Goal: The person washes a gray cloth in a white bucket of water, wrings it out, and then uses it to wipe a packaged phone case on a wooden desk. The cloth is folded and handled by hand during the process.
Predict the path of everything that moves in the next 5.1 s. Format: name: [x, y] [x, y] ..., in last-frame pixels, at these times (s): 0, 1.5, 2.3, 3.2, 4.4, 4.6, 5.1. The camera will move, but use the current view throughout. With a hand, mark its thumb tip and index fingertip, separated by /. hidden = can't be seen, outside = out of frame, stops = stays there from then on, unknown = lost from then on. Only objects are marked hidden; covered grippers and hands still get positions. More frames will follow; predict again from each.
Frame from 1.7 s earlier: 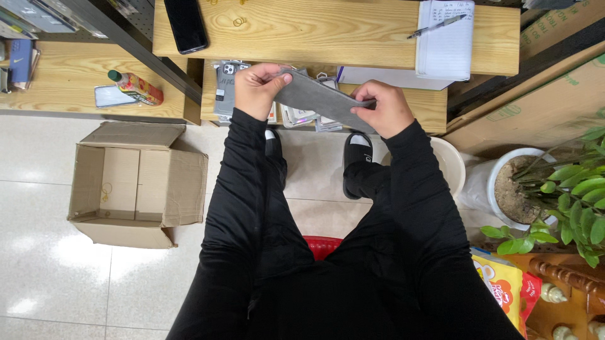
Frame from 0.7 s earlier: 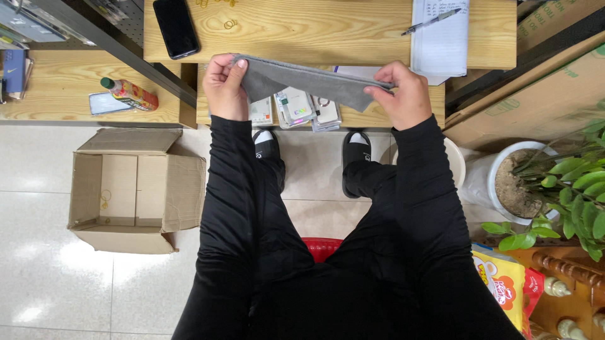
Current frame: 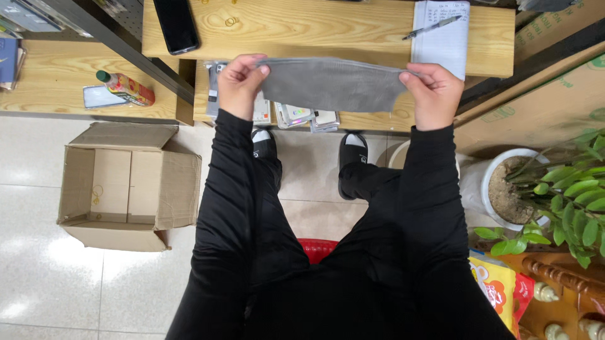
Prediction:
gray cloth: [331, 84] [337, 202] [319, 286] [308, 309] [318, 313] [316, 318] [326, 331]
left hand: [269, 70]/[265, 63] [342, 196]/[332, 189] [328, 290]/[316, 275] [314, 299]/[305, 287] [296, 312]/[288, 297] [305, 308]/[297, 291] [324, 301]/[319, 284]
right hand: [402, 77]/[408, 70] [349, 196]/[362, 178] [325, 276]/[342, 264] [329, 322]/[334, 307] [350, 311]/[356, 309] [346, 322]/[356, 316] [333, 333]/[330, 337]

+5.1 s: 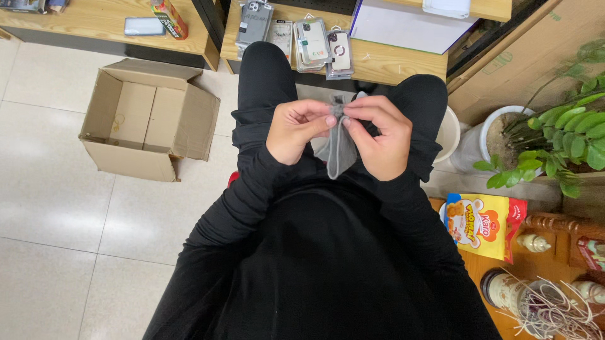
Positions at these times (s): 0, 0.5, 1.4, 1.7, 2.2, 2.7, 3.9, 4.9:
gray cloth: [338, 140] [331, 145] [317, 145] [316, 145] [302, 143] [332, 143] [316, 137] [334, 131]
left hand: [337, 124]/[333, 115] [342, 133]/[338, 121] [314, 146]/[312, 138] [311, 143]/[309, 135] [299, 133]/[297, 123] [301, 134]/[298, 123] [308, 126]/[302, 130] [304, 112]/[301, 120]
right hand: [347, 119]/[345, 115] [345, 125]/[349, 122] [340, 145]/[346, 137] [337, 147]/[346, 139] [324, 158]/[339, 150] [362, 135]/[379, 141] [345, 155]/[347, 138] [418, 128]/[365, 104]

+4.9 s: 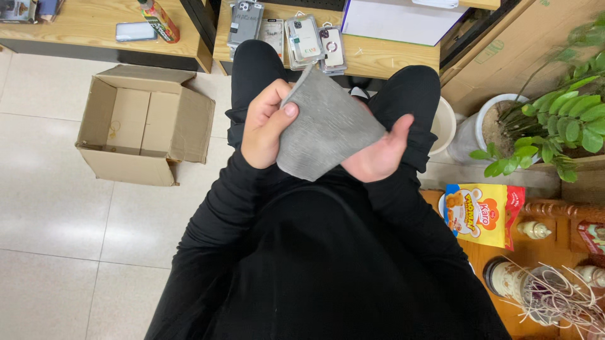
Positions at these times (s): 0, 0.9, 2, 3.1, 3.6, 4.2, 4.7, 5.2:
gray cloth: [325, 125] [320, 117] [308, 117] outside outside outside outside outside
packaged white phone case labeled CASE: [303, 39] [303, 39] [303, 39] [303, 39] [301, 30] [300, 28] stops
left hand: [295, 107]/[292, 115] [279, 84]/[286, 100] [297, 98]/[291, 102] [339, 64]/[327, 59] [336, 40]/[340, 31] [324, 33]/[323, 38] [316, 42]/[316, 39] [324, 51]/[322, 65]
right hand: [408, 118]/[354, 96] [351, 107]/[327, 104] [328, 104]/[307, 106] outside outside outside outside outside

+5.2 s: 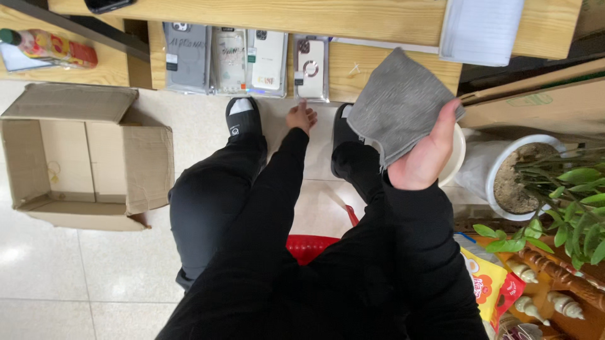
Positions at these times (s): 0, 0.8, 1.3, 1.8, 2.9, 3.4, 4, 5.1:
gray cloth: [401, 106] [415, 89] [437, 107] [381, 123] [339, 112] [309, 140] [334, 137] [275, 195]
packaged phone case with rose-gold trim and ring: [311, 68] [331, 91] [371, 113] [362, 94] [304, 139] [304, 142] [256, 102] [270, 110]
left hand: [306, 91]/[305, 100] [333, 120]/[322, 116] [345, 189]/[340, 154] [346, 177]/[351, 106] [290, 134]/[317, 135] [274, 125]/[317, 106] [220, 99]/[252, 64] [203, 108]/[276, 75]
right hand: [455, 103]/[430, 82] [471, 86]/[439, 74] [476, 114]/[446, 94] [387, 149]/[393, 115] [335, 185]/[333, 100] [292, 216]/[275, 159] [374, 139]/[371, 121] [265, 263]/[235, 228]

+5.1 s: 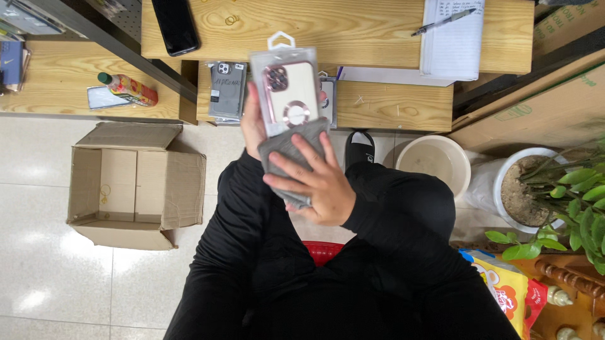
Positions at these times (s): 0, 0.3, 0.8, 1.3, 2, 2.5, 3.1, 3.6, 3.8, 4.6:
gray cloth: [295, 159] [333, 155] [358, 109] [330, 127] [299, 160] [365, 125] [380, 101] [341, 146] [336, 163] [355, 138]
packaged phone case with rose-gold trim and ring: [291, 106] [273, 100] [337, 155] [326, 143] [277, 105] [275, 101] [335, 151] [289, 113] [276, 107] [327, 147]
left hand: [247, 93]/[296, 75] [238, 83]/[277, 69] [343, 134]/[351, 109] [296, 112]/[339, 105] [235, 88]/[285, 72] [230, 83]/[283, 67] [305, 117]/[338, 113] [243, 91]/[270, 77] [235, 88]/[258, 75] [317, 115]/[328, 113]
right hand: [286, 214]/[264, 183] [354, 154]/[345, 142] [354, 149]/[356, 95] [315, 177]/[300, 138] [296, 197]/[275, 177] [407, 115]/[373, 99] [386, 127]/[380, 87] [350, 157]/[327, 130] [351, 180]/[322, 152] [364, 182]/[338, 146]

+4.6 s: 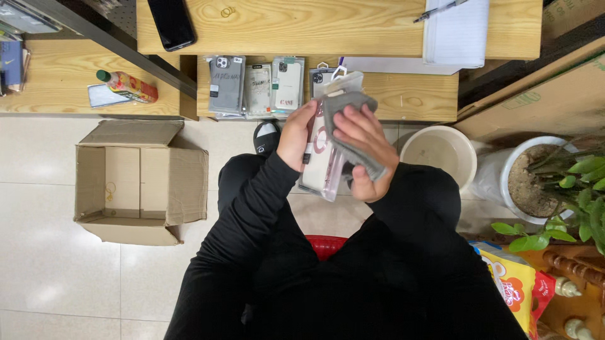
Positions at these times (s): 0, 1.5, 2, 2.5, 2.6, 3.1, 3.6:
gray cloth: [353, 130] [338, 150] [349, 148] [360, 108] [355, 100] [312, 135] [337, 151]
packaged phone case with rose-gold trim and ring: [326, 140] [283, 101] [262, 87] [335, 118] [334, 119] [305, 110] [286, 102]
left hand: [315, 107]/[326, 105] [247, 91]/[259, 84] [218, 94]/[269, 51] [355, 129]/[332, 81] [355, 132]/[334, 83] [301, 95]/[298, 76] [286, 86]/[271, 66]
right hand: [362, 176]/[335, 139] [348, 159]/[326, 131] [363, 136]/[363, 109] [370, 138]/[358, 99] [353, 138]/[347, 100] [313, 166]/[300, 142] [362, 140]/[345, 130]

